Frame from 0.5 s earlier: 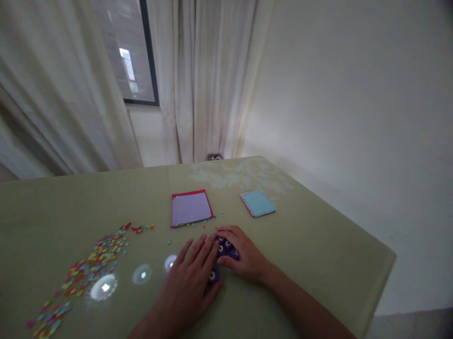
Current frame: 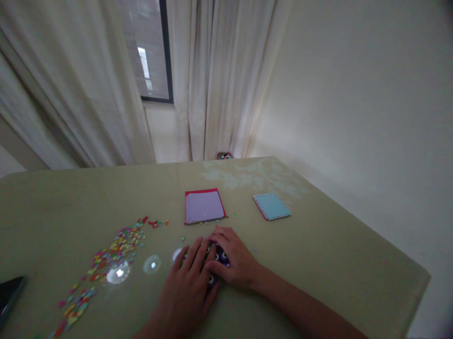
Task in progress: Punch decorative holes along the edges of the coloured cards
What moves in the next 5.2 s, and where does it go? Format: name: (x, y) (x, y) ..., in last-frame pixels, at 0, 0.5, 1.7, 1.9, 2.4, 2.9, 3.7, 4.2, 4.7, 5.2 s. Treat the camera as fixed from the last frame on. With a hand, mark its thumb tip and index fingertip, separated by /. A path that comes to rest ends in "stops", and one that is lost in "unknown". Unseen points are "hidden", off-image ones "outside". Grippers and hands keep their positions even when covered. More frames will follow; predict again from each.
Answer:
cluster of colourful craft punches: (213, 260) (147, 251) (131, 255) stops
stack of coloured cards with lilac top: (204, 206) (204, 206) (207, 212) (209, 215) (197, 205) (187, 194) (180, 202) (179, 206) (181, 207) (183, 208)
left hand: (215, 274)/(217, 247) (150, 264)/(151, 244) (203, 244)/(205, 224) (202, 239)/(205, 222) (185, 202)/(187, 214) (179, 196)/(182, 200) (165, 196)/(172, 195) (170, 209)/(180, 194) (171, 199)/(178, 196) (181, 208)/(181, 201)
right hand: (205, 268)/(206, 244) (128, 260)/(147, 241) (195, 217)/(201, 198) (200, 212)/(200, 198) (196, 197)/(201, 188) (194, 171)/(194, 169) (187, 175)/(186, 173) (184, 177)/(183, 176) stops

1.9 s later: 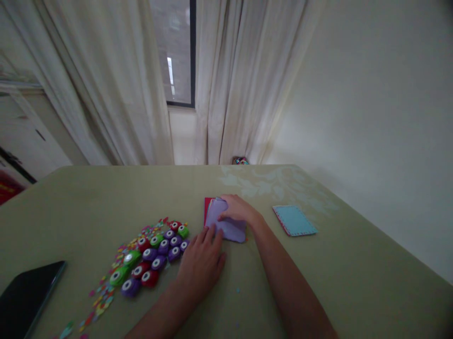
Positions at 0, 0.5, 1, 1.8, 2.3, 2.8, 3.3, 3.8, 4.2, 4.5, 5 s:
stack of coloured cards with lilac top: (226, 222) (219, 214) (212, 204) (207, 213) (206, 217) (208, 219) (210, 220) (208, 220) (208, 207) (210, 204) (208, 216)
left hand: (219, 248)/(223, 230) (209, 210)/(209, 221) (207, 205)/(207, 208) (195, 205)/(197, 201) (200, 220)/(205, 201) (201, 208)/(203, 203) (209, 218)/(206, 209) (207, 228)/(205, 212) (202, 207)/(174, 179) (183, 196)/(187, 197) (194, 205)/(196, 209)
right hand: (218, 219)/(218, 203) (219, 205)/(224, 195) (220, 179)/(218, 176) (214, 183)/(210, 180) (211, 185)/(208, 182) (212, 185)/(209, 182) (210, 186)/(207, 185) (207, 187)/(205, 185) (220, 175)/(220, 174) (221, 174)/(224, 173) (212, 180)/(209, 178)

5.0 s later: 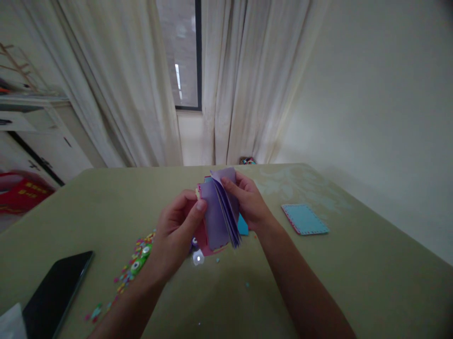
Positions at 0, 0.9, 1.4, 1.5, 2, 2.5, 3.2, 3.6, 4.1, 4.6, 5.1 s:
stack of coloured cards with lilac top: (218, 209) (216, 200) (213, 198) (212, 196) (208, 192) (214, 192) (232, 212) (248, 243) (252, 247) (255, 241) (265, 237)
left hand: (205, 200)/(206, 204) (199, 194)/(188, 187) (199, 192)/(181, 188) (197, 191)/(179, 186) (188, 187)/(183, 172) (189, 186)/(191, 183) (207, 195)/(208, 195) (226, 226)/(228, 222) (223, 238)/(228, 233) (227, 238)/(233, 228) (223, 241)/(229, 243)
right hand: (221, 177)/(218, 177) (227, 174)/(228, 174) (222, 176)/(222, 176) (221, 177)/(221, 175) (226, 176)/(226, 173) (237, 171)/(236, 170) (260, 200)/(261, 200) (273, 230)/(272, 226) (264, 256)/(267, 237) (274, 245)/(268, 246) (285, 239)/(280, 240)

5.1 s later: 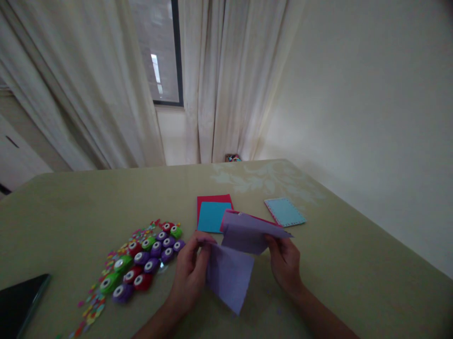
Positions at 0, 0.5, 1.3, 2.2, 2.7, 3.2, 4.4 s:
stack of coloured cards with lilac top: (248, 234) (237, 256) (242, 243) (258, 230) (258, 230) (256, 235) (242, 233)
teal square card: (212, 216) (212, 216) (212, 216) (218, 218) (214, 216) (224, 203) (244, 245)
left hand: (205, 242)/(212, 243) (217, 252)/(225, 249) (216, 247)/(225, 242) (211, 215)/(205, 207) (202, 214)/(198, 208) (211, 214)/(218, 216) (228, 244)/(227, 234)
right hand: (266, 234)/(262, 235) (250, 245)/(244, 244) (254, 238)/(251, 237) (265, 221)/(270, 211) (266, 221)/(269, 211) (263, 227)/(265, 218) (243, 241)/(250, 227)

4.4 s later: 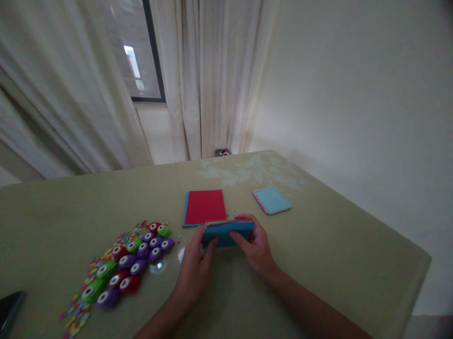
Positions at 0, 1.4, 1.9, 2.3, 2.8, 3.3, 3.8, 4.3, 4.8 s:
stack of coloured cards with lilac top: (229, 224) (244, 224) (219, 211) (205, 202) (202, 206) stops
teal square card: (228, 234) (221, 229) (199, 301) (196, 309) (191, 318) (176, 306) (177, 267) (177, 263) (179, 263)
purple craft punch: (168, 244) (168, 244) (168, 244) (168, 244) (168, 244) (203, 230) (223, 251) (216, 261) (213, 262)
left hand: (216, 236)/(215, 227) (205, 229)/(203, 228) (176, 279)/(172, 257) unknown
right hand: (230, 231)/(237, 218) (230, 227)/(230, 223) (224, 203)/(223, 203) (210, 197)/(210, 197) (182, 234)/(177, 222) (200, 234)/(200, 225) (219, 255)/(222, 243) (210, 271)/(217, 257) (207, 274)/(214, 261)

